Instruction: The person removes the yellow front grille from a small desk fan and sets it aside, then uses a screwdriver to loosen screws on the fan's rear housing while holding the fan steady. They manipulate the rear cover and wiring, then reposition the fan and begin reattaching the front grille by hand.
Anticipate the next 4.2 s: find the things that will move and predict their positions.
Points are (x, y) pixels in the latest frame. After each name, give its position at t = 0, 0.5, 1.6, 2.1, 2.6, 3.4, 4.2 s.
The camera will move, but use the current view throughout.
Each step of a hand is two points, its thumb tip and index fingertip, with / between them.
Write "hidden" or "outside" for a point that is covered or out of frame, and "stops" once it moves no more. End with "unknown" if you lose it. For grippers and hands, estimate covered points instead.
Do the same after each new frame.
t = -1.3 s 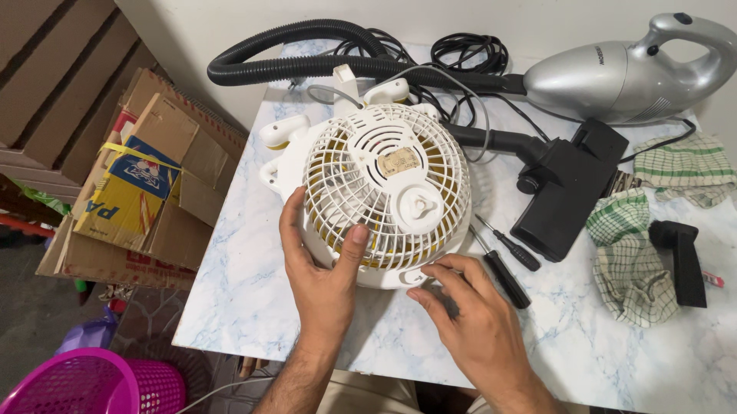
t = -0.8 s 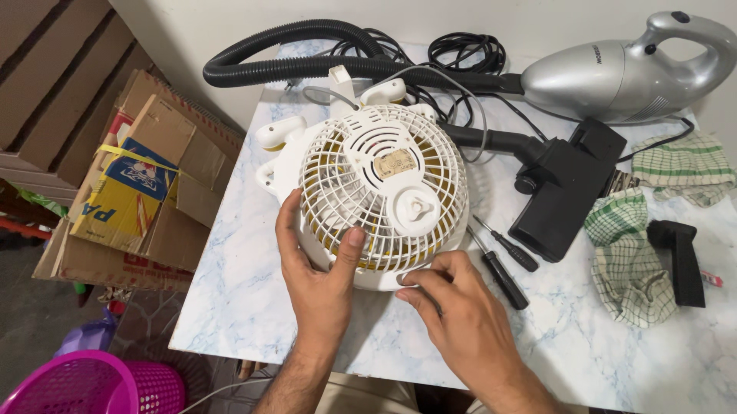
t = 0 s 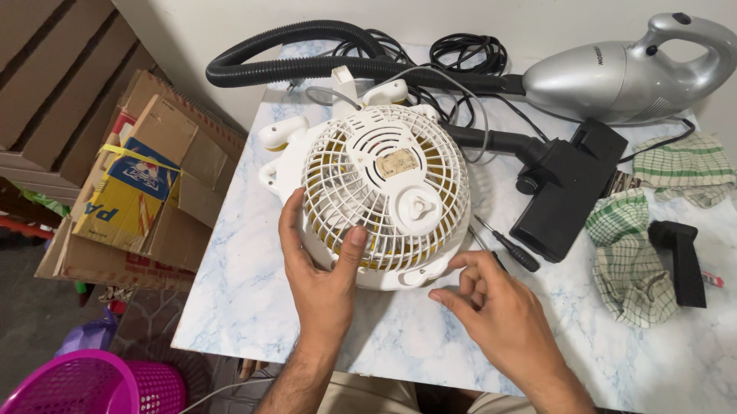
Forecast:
small white and yellow desk fan: (380, 191) (380, 192) (380, 190) (368, 180) (368, 185) (382, 189) (382, 190)
left hand: (362, 231)/(304, 192) (361, 234)/(304, 194) (374, 246)/(306, 205) (370, 248)/(333, 189) (408, 268)/(306, 202) (414, 277)/(332, 209) (415, 277)/(333, 210)
right hand: (436, 298)/(454, 264) (418, 282)/(430, 267) (439, 264)/(449, 256) (461, 263)/(461, 253) (455, 270)/(448, 253) (441, 272)/(435, 258) (440, 291)/(433, 265)

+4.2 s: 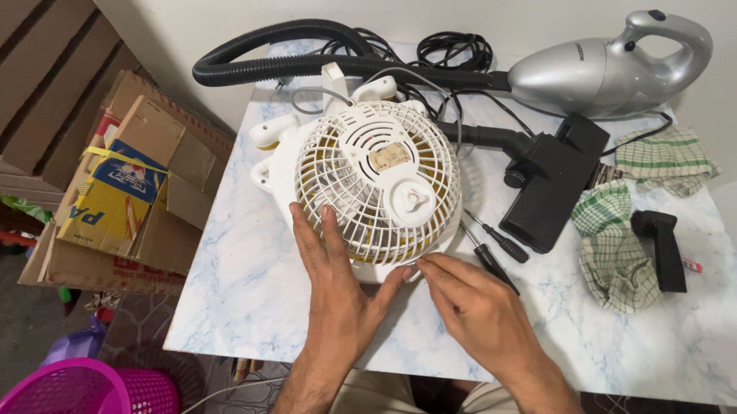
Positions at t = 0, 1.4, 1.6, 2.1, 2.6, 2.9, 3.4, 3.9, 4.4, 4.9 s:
large black-handled screwdriver: (489, 262) (489, 262) (489, 262) (489, 262) (532, 244) (529, 238) (460, 242) (445, 254) (438, 257) (437, 260)
right hand: (431, 286)/(423, 261) (432, 278)/(426, 256) (432, 279)/(429, 257) (494, 277)/(508, 255) (525, 260)/(536, 242) (517, 236)/(519, 217) (465, 244)/(467, 208) (461, 256)/(465, 217) (470, 252)/(472, 219) (453, 257)/(459, 227)

